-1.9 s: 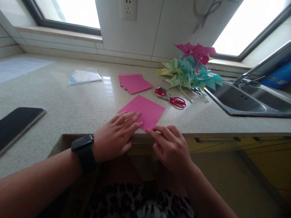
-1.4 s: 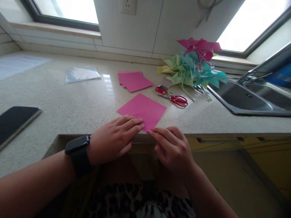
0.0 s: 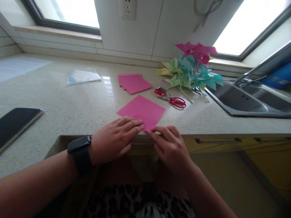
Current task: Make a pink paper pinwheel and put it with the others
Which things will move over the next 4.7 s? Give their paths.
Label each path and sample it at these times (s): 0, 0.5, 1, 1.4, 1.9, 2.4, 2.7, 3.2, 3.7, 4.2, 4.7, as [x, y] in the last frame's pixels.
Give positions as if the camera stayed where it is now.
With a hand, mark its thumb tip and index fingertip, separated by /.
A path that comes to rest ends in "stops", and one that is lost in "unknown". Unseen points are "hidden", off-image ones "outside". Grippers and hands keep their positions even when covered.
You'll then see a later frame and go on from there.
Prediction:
right hand: [156, 139]/[146, 130] [155, 139]/[146, 128] [154, 138]/[145, 124] [153, 138]/[145, 124] [155, 137]/[146, 123] [154, 138]/[146, 127] [154, 137]/[146, 126] [153, 137]/[146, 124] [153, 138]/[147, 129] [153, 139]/[147, 128] [156, 142]/[147, 134]

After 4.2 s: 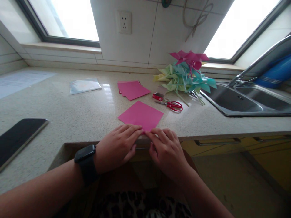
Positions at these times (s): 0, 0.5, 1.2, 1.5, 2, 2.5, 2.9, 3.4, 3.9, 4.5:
right hand: [153, 143]/[146, 132] [155, 145]/[146, 138] [155, 144]/[146, 134] [154, 144]/[145, 131] [153, 142]/[145, 129] [156, 145]/[145, 137] [155, 145]/[147, 134] [155, 147]/[146, 138] [156, 147]/[147, 137] [156, 146]/[145, 134]

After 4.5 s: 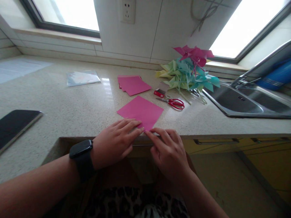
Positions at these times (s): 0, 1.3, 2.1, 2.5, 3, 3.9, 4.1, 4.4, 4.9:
left hand: [132, 142]/[144, 131] [134, 141]/[142, 132] [135, 142]/[142, 131] [135, 142]/[145, 128] [134, 141]/[144, 129] [135, 140]/[144, 129] [135, 140]/[144, 128] [135, 138]/[144, 126] [135, 138]/[144, 125]
right hand: [156, 143]/[146, 131] [152, 141]/[145, 127] [151, 139]/[145, 123] [150, 138]/[144, 122] [150, 139]/[145, 121] [152, 140]/[147, 127] [152, 140]/[146, 126] [152, 139]/[146, 125] [151, 138]/[145, 123]

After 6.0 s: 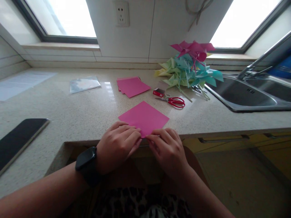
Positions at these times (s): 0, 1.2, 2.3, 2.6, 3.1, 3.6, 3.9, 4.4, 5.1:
pink square paper sheet: [144, 119] [137, 114] stops
left hand: [141, 139]/[141, 138] [139, 140]/[142, 125] stops
right hand: [149, 139]/[146, 137] [151, 142]/[147, 132] [148, 141]/[146, 131] [152, 145]/[147, 132] [151, 144]/[147, 131] [150, 144]/[146, 132] [151, 145]/[146, 133] [151, 145]/[146, 131] [151, 143]/[145, 130]

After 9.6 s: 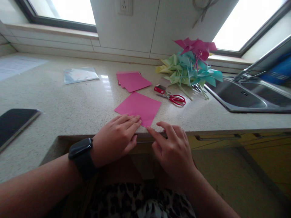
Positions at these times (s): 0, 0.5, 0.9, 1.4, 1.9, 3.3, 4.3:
right hand: [157, 139]/[148, 128] [156, 137]/[146, 124] [154, 135]/[146, 123] [158, 139]/[149, 129] [155, 137]/[147, 126] [151, 138]/[147, 127] [150, 134]/[145, 120]

